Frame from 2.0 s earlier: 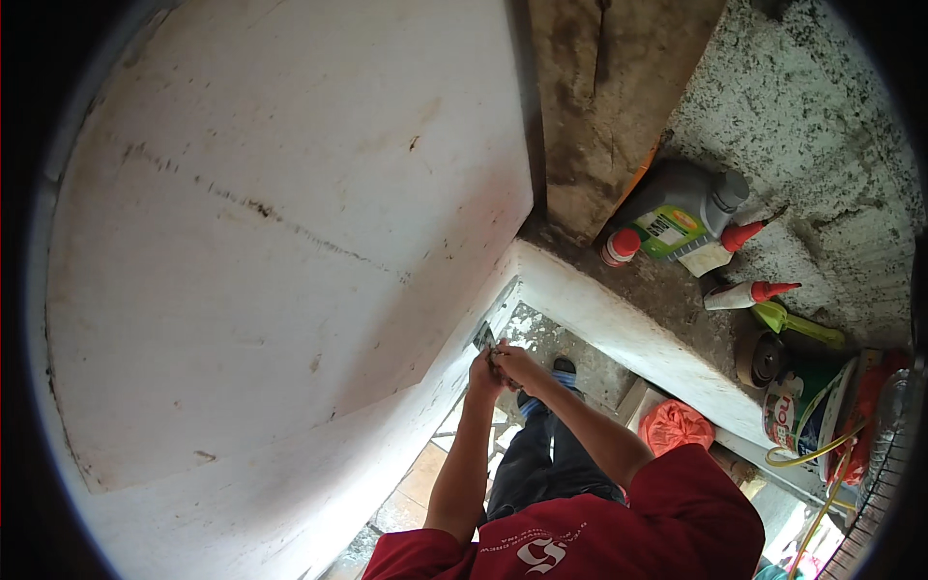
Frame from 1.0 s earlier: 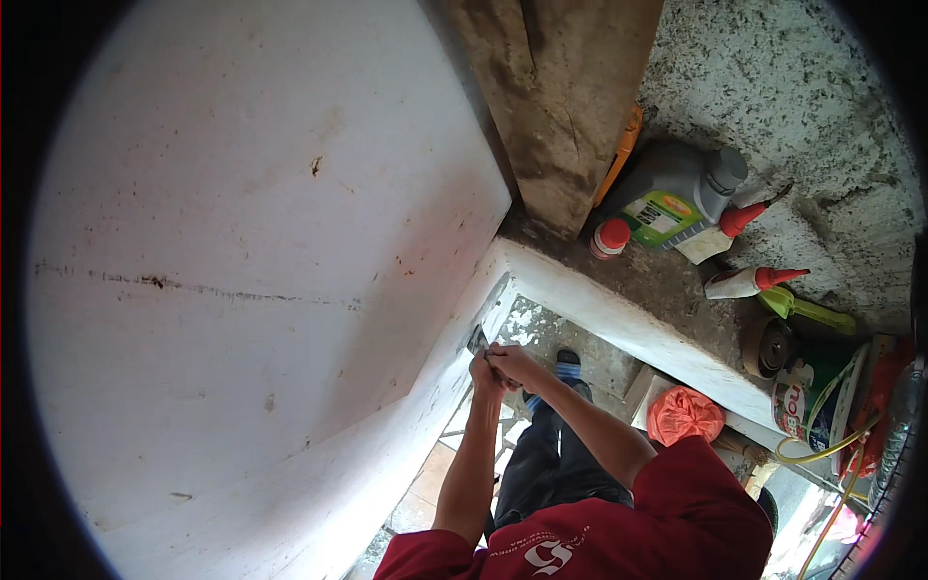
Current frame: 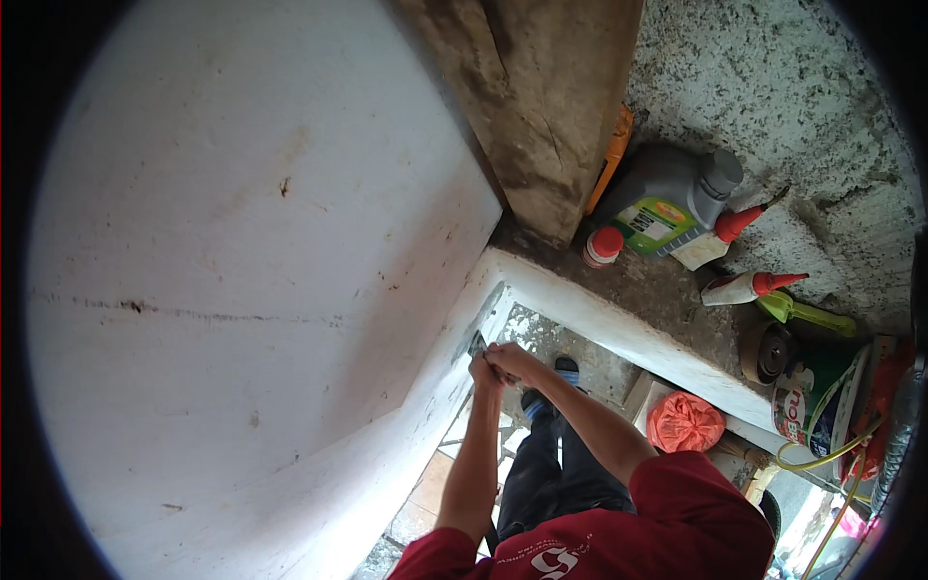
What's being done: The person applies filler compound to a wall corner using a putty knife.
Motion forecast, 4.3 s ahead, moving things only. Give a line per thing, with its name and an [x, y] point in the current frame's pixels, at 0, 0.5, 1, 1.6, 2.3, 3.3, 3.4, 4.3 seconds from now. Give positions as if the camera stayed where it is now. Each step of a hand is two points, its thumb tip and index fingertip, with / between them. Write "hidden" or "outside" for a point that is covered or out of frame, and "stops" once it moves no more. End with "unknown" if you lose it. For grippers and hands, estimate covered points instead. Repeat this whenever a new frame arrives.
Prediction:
putty knife: [480, 347] [480, 353] [481, 344] [487, 340] [488, 333] [492, 332] [493, 324] [497, 318]
left hand: [480, 349]/[497, 349] [480, 355]/[496, 354] [486, 347]/[497, 349] [486, 340]/[501, 345] [488, 337]/[504, 343] [493, 332]/[507, 339] [493, 331]/[509, 337] [496, 321]/[509, 328]
right hand: [489, 355]/[495, 365] [488, 363]/[492, 373] [488, 357]/[490, 368] [493, 350]/[494, 360] [493, 344]/[494, 354] [500, 341]/[501, 352] [499, 341]/[500, 353] [502, 330]/[503, 339]

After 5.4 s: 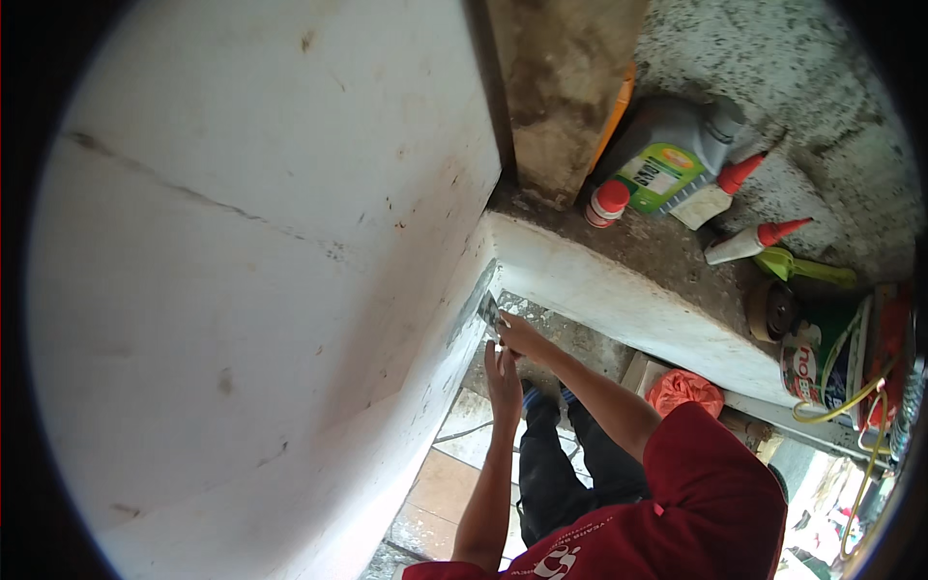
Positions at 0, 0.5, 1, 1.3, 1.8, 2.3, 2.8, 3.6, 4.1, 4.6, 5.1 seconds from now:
left hand: [507, 358]/[493, 346] [479, 341]/[479, 324] [451, 354]/[458, 354] [456, 354]/[458, 351] stops
right hand: [499, 326]/[498, 311] [499, 318]/[495, 306] [494, 327]/[493, 327] [498, 333]/[488, 328] [496, 324]/[492, 308] [497, 332]/[493, 317] [495, 331]/[492, 321] [498, 331]/[496, 315] [498, 323]/[496, 306] stops

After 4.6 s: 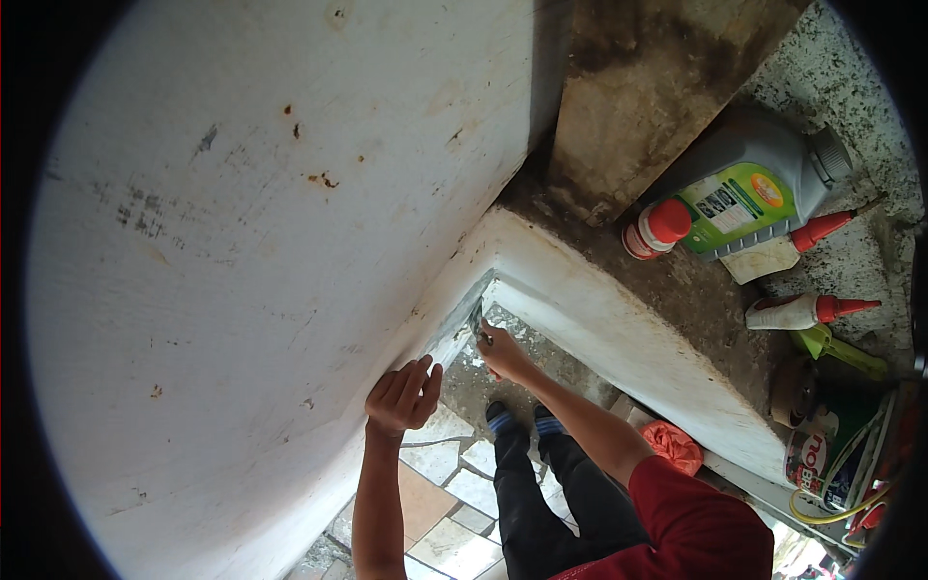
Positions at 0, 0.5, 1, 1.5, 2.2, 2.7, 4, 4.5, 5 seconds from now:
putty knife: [480, 328] [481, 328] [475, 339] [485, 324] [492, 310] [492, 314] [491, 314] [497, 307] [490, 300]
right hand: [485, 347]/[486, 321] [485, 338]/[487, 320] [483, 347]/[482, 336] [489, 341]/[489, 322] [496, 330]/[499, 311] [496, 326]/[495, 316] [496, 331]/[498, 311] [504, 327]/[504, 304] [495, 313]/[494, 319]

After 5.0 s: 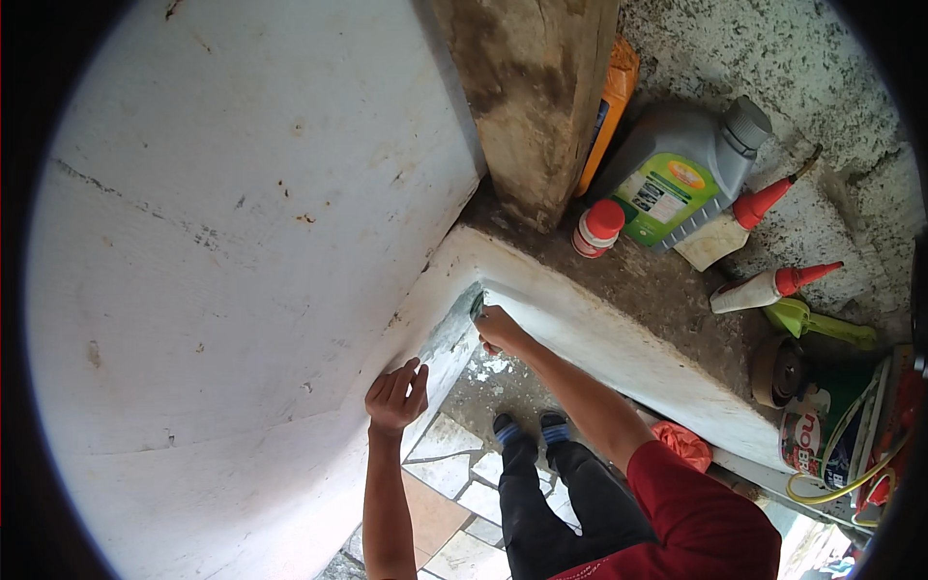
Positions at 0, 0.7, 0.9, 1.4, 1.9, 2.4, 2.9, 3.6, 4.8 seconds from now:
putty knife: [478, 312] [484, 317] [480, 315] [548, 370] [533, 385] [482, 339] [476, 322] [483, 320] [486, 327]
left hand: [411, 375]/[423, 371] [404, 389]/[415, 383] [404, 386]/[415, 380] [421, 462]/[429, 455] [369, 522]/[378, 517] [260, 504]/[271, 494] [468, 362]/[461, 350] [486, 325]/[489, 345] [483, 326]/[494, 319]
right hand: [484, 323]/[483, 329] [485, 328]/[484, 330] [479, 328]/[477, 325] [540, 379]/[545, 381] [533, 391]/[531, 395] [484, 347]/[489, 333] [475, 346]/[483, 329] [480, 348]/[488, 328] [488, 322]/[487, 330]

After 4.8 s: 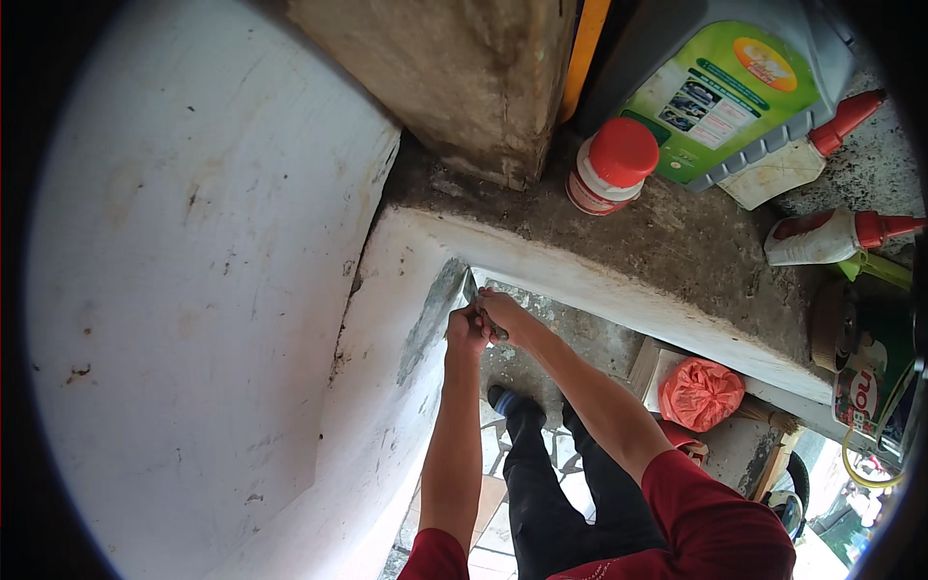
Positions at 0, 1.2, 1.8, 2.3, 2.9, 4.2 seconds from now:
putty knife: [477, 303] [482, 327] [471, 320] [471, 324] [472, 322] [474, 317]
left hand: [474, 301]/[485, 291] [488, 336]/[497, 339] [468, 316]/[476, 311] [465, 318]/[471, 320] [467, 317]/[472, 318] [468, 306]/[473, 307]
right hand: [478, 298]/[479, 309] [493, 356]/[485, 345] [475, 319]/[475, 324] [472, 327]/[474, 330] [471, 326]/[473, 332] [476, 314]/[479, 321]

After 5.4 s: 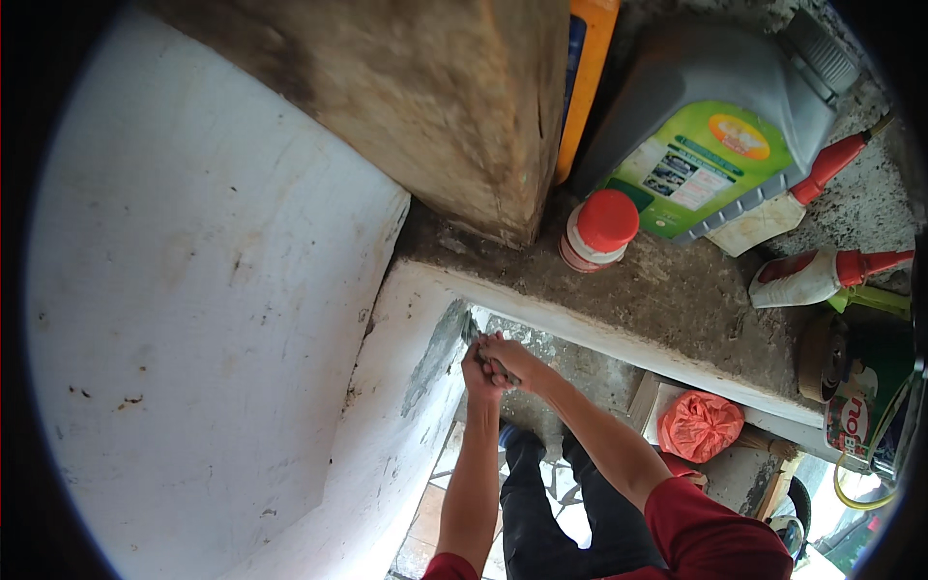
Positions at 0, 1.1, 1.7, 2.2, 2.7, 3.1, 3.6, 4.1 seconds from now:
right hand: [483, 352]/[487, 358] [478, 346]/[481, 352] [480, 345]/[478, 351] [484, 348]/[484, 354] [479, 335]/[479, 339] stops

